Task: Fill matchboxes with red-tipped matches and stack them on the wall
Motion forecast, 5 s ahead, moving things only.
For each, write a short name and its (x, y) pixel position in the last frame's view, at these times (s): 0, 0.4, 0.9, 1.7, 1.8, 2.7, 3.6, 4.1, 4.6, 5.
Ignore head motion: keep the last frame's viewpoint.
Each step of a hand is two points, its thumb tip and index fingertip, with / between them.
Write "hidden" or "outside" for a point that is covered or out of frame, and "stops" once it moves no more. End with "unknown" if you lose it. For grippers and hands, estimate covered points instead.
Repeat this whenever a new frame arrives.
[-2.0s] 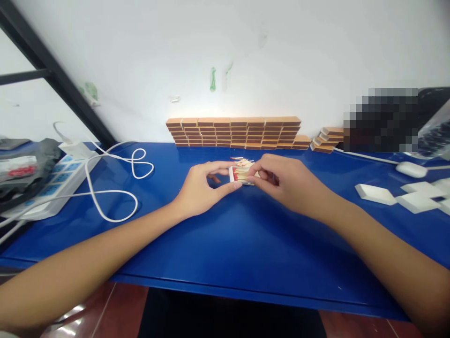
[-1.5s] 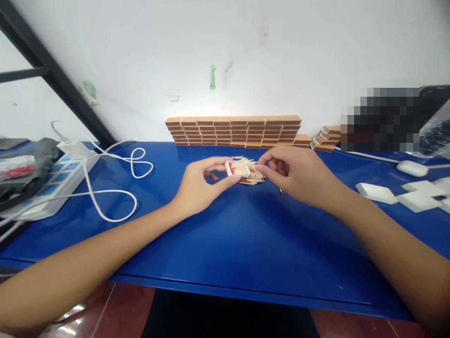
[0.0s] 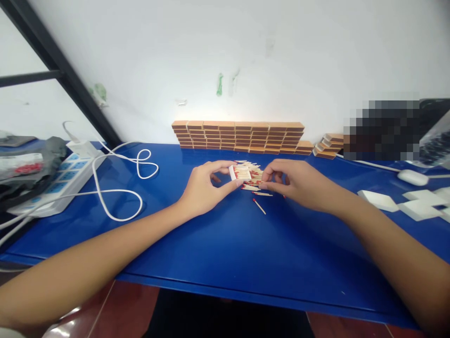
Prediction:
white matchbox tray: (240, 174) (242, 175) (250, 186) (250, 184) (248, 182) (242, 173) (246, 176) (249, 179) (243, 172) (240, 170)
red-tipped match: (259, 207) (259, 207) (259, 207) (259, 207) (259, 207) (263, 205) (252, 170) hidden hidden hidden
left hand: (242, 182)/(237, 164) (245, 185)/(240, 167) (253, 194)/(252, 179) (253, 194)/(251, 178) (251, 190)/(248, 174) (246, 181)/(240, 164) (250, 184)/(245, 169) (251, 189)/(248, 172) (248, 181)/(241, 165) (244, 179)/(238, 164)
right hand: (257, 183)/(266, 186) (255, 181)/(264, 181) (250, 184)/(260, 184) (252, 182)/(253, 185) (255, 179)/(255, 180) (262, 206)/(267, 212) (263, 169)/(262, 175) (257, 176)/(257, 180) (263, 173)/(262, 176) (263, 194)/(267, 198)

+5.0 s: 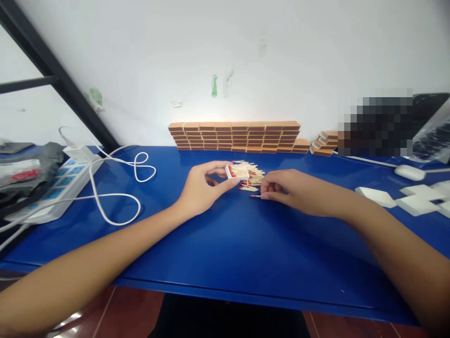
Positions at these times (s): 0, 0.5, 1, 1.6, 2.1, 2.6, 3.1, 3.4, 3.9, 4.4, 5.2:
white matchbox tray: (237, 172) (245, 186) (249, 189) (235, 170) (237, 172) (241, 182) (246, 188) (244, 189) (245, 193) stops
red-tipped match: (258, 196) (250, 184) (251, 182) hidden hidden hidden hidden hidden hidden hidden hidden
left hand: (241, 180)/(235, 166) (249, 196)/(246, 179) (251, 198)/(250, 182) (239, 178)/(233, 164) (241, 181)/(235, 166) (245, 189)/(240, 173) (248, 196)/(247, 179) (248, 198)/(247, 185) (245, 203)/(243, 189) (246, 208)/(251, 193) (242, 205)/(249, 192)
right hand: (261, 195)/(265, 199) (251, 186)/(254, 189) (251, 183)/(255, 186) (255, 183)/(245, 184) (254, 182)/(253, 184) (257, 169)/(258, 171) (249, 180)/(246, 182) (243, 191)/(245, 195) (253, 180)/(253, 185) (265, 168)/(266, 173) (259, 173)/(258, 178)

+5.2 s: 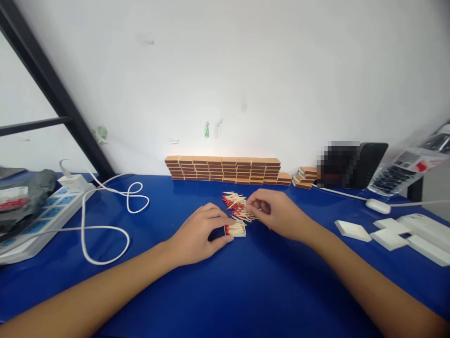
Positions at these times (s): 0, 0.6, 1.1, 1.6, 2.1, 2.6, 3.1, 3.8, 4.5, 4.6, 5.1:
white matchbox tray: (235, 229) (233, 227) (235, 224) (234, 222) (227, 209) (226, 207) (229, 209) (230, 210) hidden hidden hidden
orange matchbox sleeve: (308, 169) (308, 170) (303, 171) (312, 167) (274, 201) (263, 198) (252, 207) (246, 210) (260, 191) (283, 174) (286, 175)
left hand: (233, 239)/(240, 225) (232, 238)/(227, 225) (234, 234)/(233, 220) (233, 232)/(231, 217) (226, 217)/(222, 207) (226, 216)/(221, 206) (227, 218)/(225, 206) (228, 219)/(228, 203) (229, 222)/(224, 207) (225, 216)/(223, 208) (227, 221)/(228, 219)
right hand: (249, 205)/(249, 211) (297, 169)/(314, 173) (299, 171)/(312, 172) (311, 166)/(312, 163) (269, 204)/(275, 200) (262, 205)/(261, 194) (246, 216)/(242, 202) (241, 220)/(235, 202) (256, 203)/(252, 185) (274, 181)/(277, 168) (286, 181)/(287, 172)

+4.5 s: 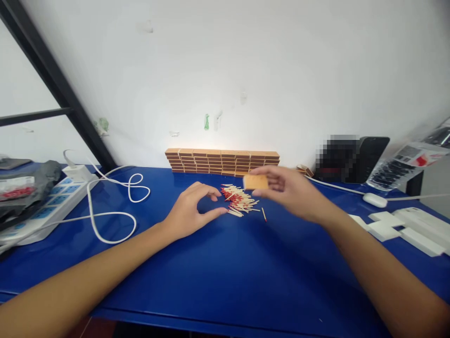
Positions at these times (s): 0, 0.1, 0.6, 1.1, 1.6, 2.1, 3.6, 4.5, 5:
orange matchbox sleeve: (256, 182) (280, 167) (285, 169) (284, 166) (286, 166) (285, 173) (285, 169) stops
left hand: (226, 213)/(221, 199) (223, 207)/(220, 199) (224, 211)/(225, 210) (223, 212)/(224, 212) (224, 214)/(225, 215) (224, 215)/(225, 215) (225, 218)/(226, 218) stops
right hand: (252, 194)/(249, 178) (272, 174)/(275, 162) (284, 175)/(286, 167) (287, 171)/(288, 166) (293, 170)/(289, 164) (289, 177)/(293, 171) (290, 175)/(286, 170) (291, 171)/(290, 167) (324, 169)/(326, 172)

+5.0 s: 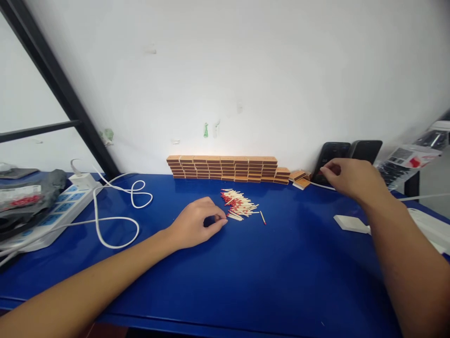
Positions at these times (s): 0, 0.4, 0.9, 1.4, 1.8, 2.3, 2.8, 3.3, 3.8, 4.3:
white matchbox tray: (351, 223) (351, 223) (296, 203) (257, 197) (226, 211) (230, 230) (231, 226) (231, 224) (228, 222) (226, 213)
left hand: (225, 221)/(227, 222) (225, 221)/(227, 221) (225, 221)/(228, 221) (228, 224)/(229, 208) (225, 220)/(228, 209) (227, 241)/(234, 229) (229, 241)/(233, 228) (230, 238)/(233, 224) (229, 233)/(232, 219) (226, 225)/(224, 203)
right hand: (322, 170)/(324, 173) (326, 193)/(343, 191) (301, 205)/(302, 202) (265, 200)/(270, 203) (237, 211)/(243, 217) (263, 216)/(255, 215) (263, 216)/(268, 218) (253, 219)/(260, 223) (259, 215)/(266, 221) (232, 209)/(236, 215)

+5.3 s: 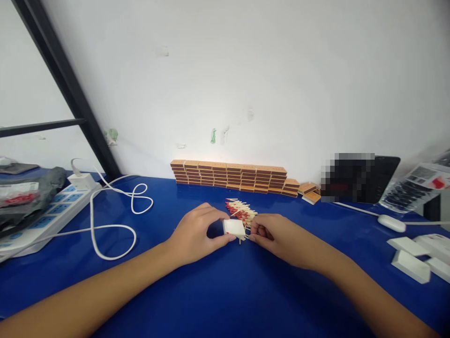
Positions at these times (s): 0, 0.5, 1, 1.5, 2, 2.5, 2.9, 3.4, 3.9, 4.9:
white matchbox tray: (234, 227) (232, 226) (232, 226) (232, 227) (235, 231) (233, 231) (228, 216) (230, 219) (230, 218) (234, 220)
left hand: (233, 237)/(230, 222) (232, 233)/(230, 219) (233, 235)/(231, 222) (233, 236)/(231, 223) (235, 243)/(233, 223) (236, 246)/(233, 226) (228, 227)/(225, 212) (230, 227)/(226, 213) (231, 226)/(227, 214) (233, 230)/(230, 217)
right hand: (252, 237)/(257, 242) (253, 228)/(260, 233) (256, 231)/(264, 239) (260, 229)/(265, 236) (246, 224)/(251, 233) (244, 236)/(244, 240) (250, 226)/(253, 231) (253, 228)/(258, 234) (248, 224)/(252, 232) (261, 250)/(269, 255)

